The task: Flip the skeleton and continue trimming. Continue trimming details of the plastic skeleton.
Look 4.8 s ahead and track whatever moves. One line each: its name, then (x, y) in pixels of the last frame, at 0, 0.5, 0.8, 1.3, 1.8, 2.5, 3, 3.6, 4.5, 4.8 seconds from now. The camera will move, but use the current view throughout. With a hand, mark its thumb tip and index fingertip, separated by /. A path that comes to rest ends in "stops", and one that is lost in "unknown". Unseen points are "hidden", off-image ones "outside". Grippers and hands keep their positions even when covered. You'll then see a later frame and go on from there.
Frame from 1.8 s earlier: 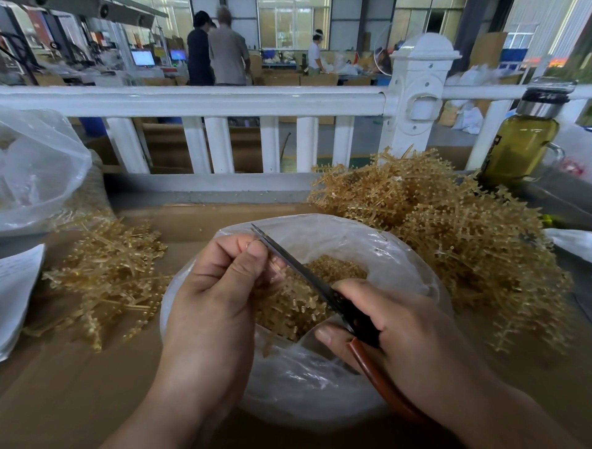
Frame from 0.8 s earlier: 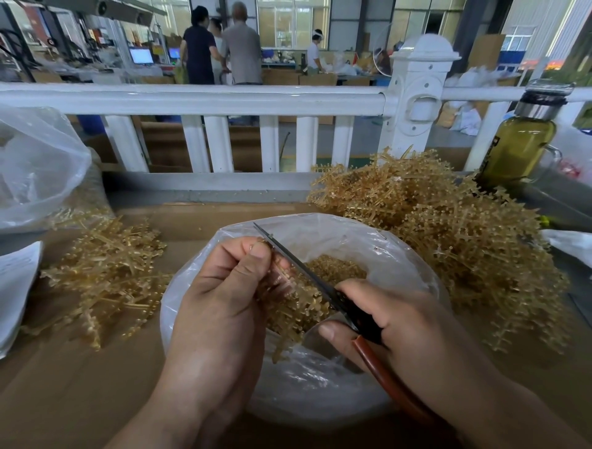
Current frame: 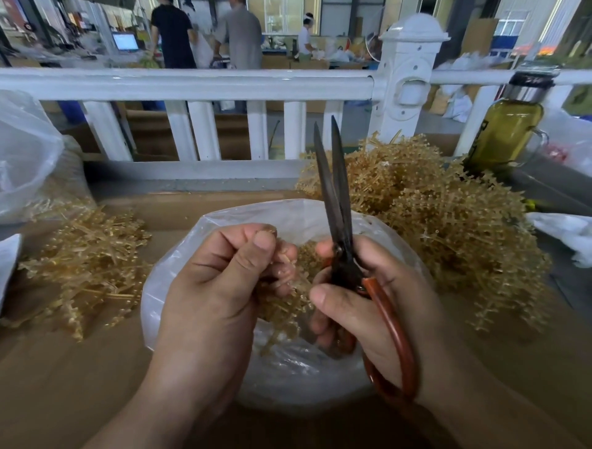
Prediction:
red-handled scissors: (346, 267) (393, 234) (405, 230) (408, 227) (403, 228) (339, 285) (342, 289) (345, 294) stops
golden plastic branch skeleton: (285, 294) (308, 254) (313, 258) (313, 261) (287, 245) (220, 200) (234, 210) (246, 215) stops
left hand: (277, 237)/(278, 244) (318, 280)/(319, 263) (309, 282)/(305, 293) (309, 295)/(313, 281) (294, 274)/(278, 265) (231, 232)/(221, 234) (240, 243)/(234, 248) (245, 252)/(249, 254) (247, 249)/(259, 251) (249, 243)/(256, 250)
right hand: (310, 293)/(314, 252) (350, 250)/(362, 209) (359, 246)/(372, 205) (362, 246)/(374, 209) (370, 237)/(371, 208) (313, 327)/(308, 268) (310, 330)/(310, 279) (313, 331)/(315, 286) (313, 328)/(320, 293) (314, 322)/(334, 302)

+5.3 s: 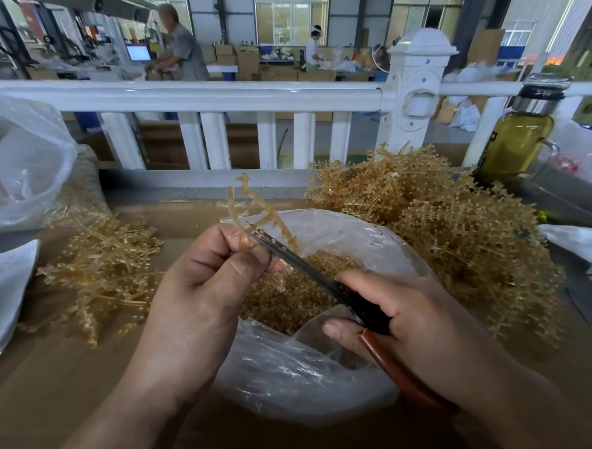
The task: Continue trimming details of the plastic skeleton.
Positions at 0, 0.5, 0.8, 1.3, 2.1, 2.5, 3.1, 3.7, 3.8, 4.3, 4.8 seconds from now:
golden plastic branch skeleton: (255, 224) (254, 223) (256, 221) (256, 223) (261, 225) (252, 221) (253, 223) (246, 216) (243, 214) (243, 215) (248, 217)
left hand: (261, 252)/(262, 262) (261, 256)/(263, 261) (264, 256)/(266, 260) (263, 255)/(268, 261) (251, 246)/(258, 257) (246, 234)/(255, 254) (254, 239)/(264, 257) (253, 240)/(255, 250) (258, 239)/(258, 250) (251, 239)/(255, 250) (251, 238)/(256, 246)
right hand: (326, 323)/(338, 309) (325, 323)/(341, 311) (326, 321)/(348, 313) (326, 323)/(349, 312) (327, 323)/(338, 305) (330, 326)/(340, 304) (333, 321)/(340, 284) (330, 327)/(334, 297) (329, 328)/(336, 302) (327, 325)/(347, 310) (326, 325)/(348, 314)

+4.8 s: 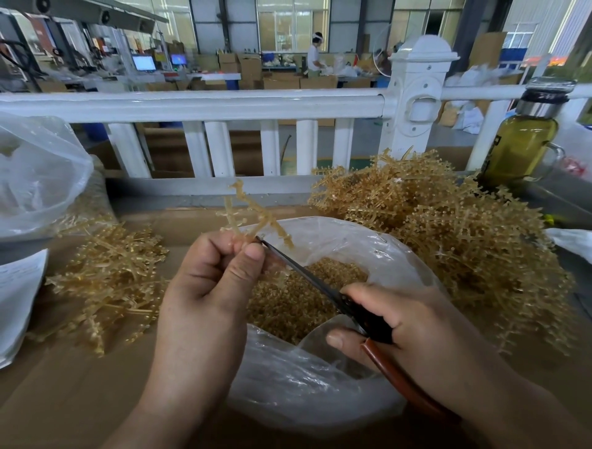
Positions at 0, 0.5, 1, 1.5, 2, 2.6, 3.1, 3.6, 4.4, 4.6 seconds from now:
red-handled scissors: (362, 317) (362, 321) (359, 316) (364, 310) (363, 310) (358, 313) (356, 315) (357, 314) (352, 319) (350, 320)
golden plastic branch skeleton: (253, 228) (252, 238) (269, 269) (288, 271) (301, 279) (307, 282) (308, 286) (305, 286) (299, 285) (299, 285)
left hand: (256, 248)/(260, 256) (233, 241)/(241, 246) (250, 259)/(257, 261) (276, 267)/(265, 268) (283, 274)/(287, 271) (297, 273)/(297, 280) (296, 272)/(300, 277) (294, 272)/(300, 276) (273, 257)/(284, 270) (273, 256)/(285, 272)
right hand: (331, 335)/(353, 323) (335, 348)/(319, 305) (329, 345)/(330, 312) (334, 346)/(332, 294) (334, 334)/(335, 292) (327, 334)/(331, 306) (324, 331)/(331, 304) (324, 329)/(331, 309) (318, 338)/(325, 307) (313, 340)/(323, 312)

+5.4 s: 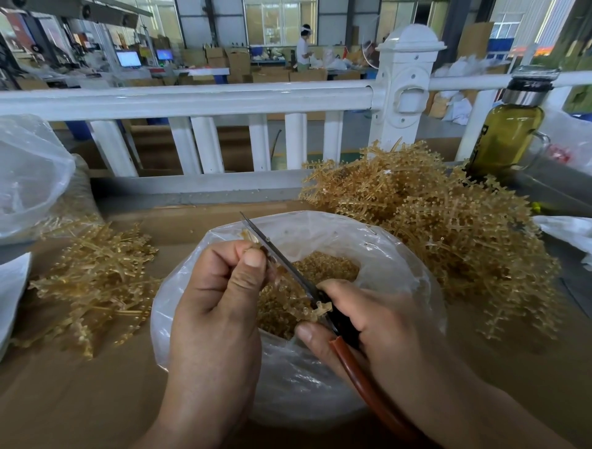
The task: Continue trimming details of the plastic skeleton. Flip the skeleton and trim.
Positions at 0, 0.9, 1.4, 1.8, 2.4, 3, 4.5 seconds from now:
red-handled scissors: (334, 317) (338, 312) (365, 273) (371, 269) (413, 249) (398, 254) (412, 243)
golden plastic branch skeleton: (285, 280) (287, 280) (305, 277) (313, 280) (351, 271) (338, 284) (346, 271)
left hand: (257, 255)/(269, 271) (253, 251)/(268, 268) (275, 255)/(283, 276) (293, 262)/(294, 278) (337, 307)/(343, 291) (322, 286)/(338, 292) (338, 302)/(333, 281)
right hand: (298, 324)/(306, 301) (301, 325)/(307, 302) (323, 295)/(328, 251) (320, 301)/(331, 247) (372, 261)/(373, 221) (369, 282)/(360, 237) (377, 263)/(377, 222)

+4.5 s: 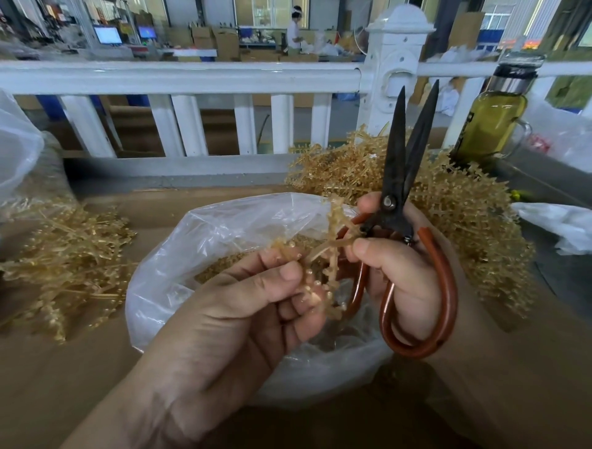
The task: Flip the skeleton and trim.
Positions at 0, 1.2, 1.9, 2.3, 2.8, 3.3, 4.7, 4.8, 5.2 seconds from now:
red-handled scissors: (390, 224) (328, 269) (319, 286) (323, 283) (320, 292) stops
golden plastic branch skeleton: (324, 252) (201, 196) (203, 190) (193, 184) (198, 184) (208, 187) stops
left hand: (312, 281)/(313, 263) (213, 214)/(203, 224) (222, 220)/(213, 222) (213, 223)/(207, 220) (210, 225)/(196, 226) (216, 225)/(208, 228) stops
right hand: (355, 245)/(357, 203) (297, 310)/(297, 241) (274, 336)/(288, 278) (282, 331)/(294, 273) (280, 332)/(294, 289) (283, 325)/(293, 283) (291, 308)/(310, 298) stops

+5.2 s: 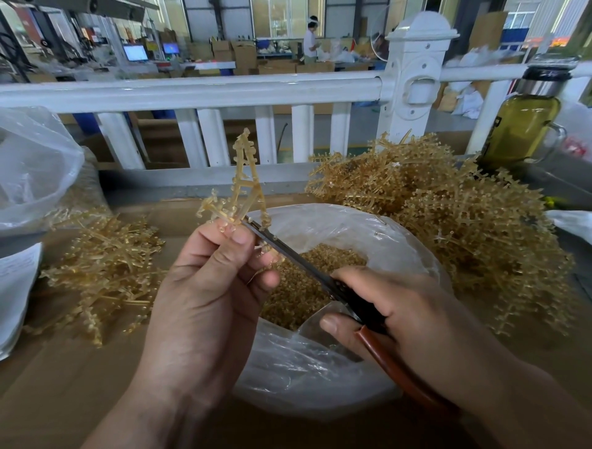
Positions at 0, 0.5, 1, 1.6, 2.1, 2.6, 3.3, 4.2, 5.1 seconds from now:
golden plastic branch skeleton: (241, 196) (240, 197) (239, 199) (239, 201) (241, 199) (239, 202) (241, 202) (251, 204) (240, 208)
left hand: (252, 236)/(241, 241) (254, 235)/(243, 239) (253, 237)/(242, 242) (251, 235)/(242, 246) (253, 235)/(245, 245) (248, 233)/(242, 243) (251, 238)/(243, 250) (252, 243)/(241, 243) (238, 235)/(237, 244)
right hand: (322, 317)/(338, 309) (323, 315)/(348, 313) (323, 313)/(351, 314) (325, 314)/(343, 311) (319, 316)/(345, 306) (324, 314)/(336, 297) (321, 316)/(340, 307) (321, 325)/(325, 298) (323, 319)/(330, 289)

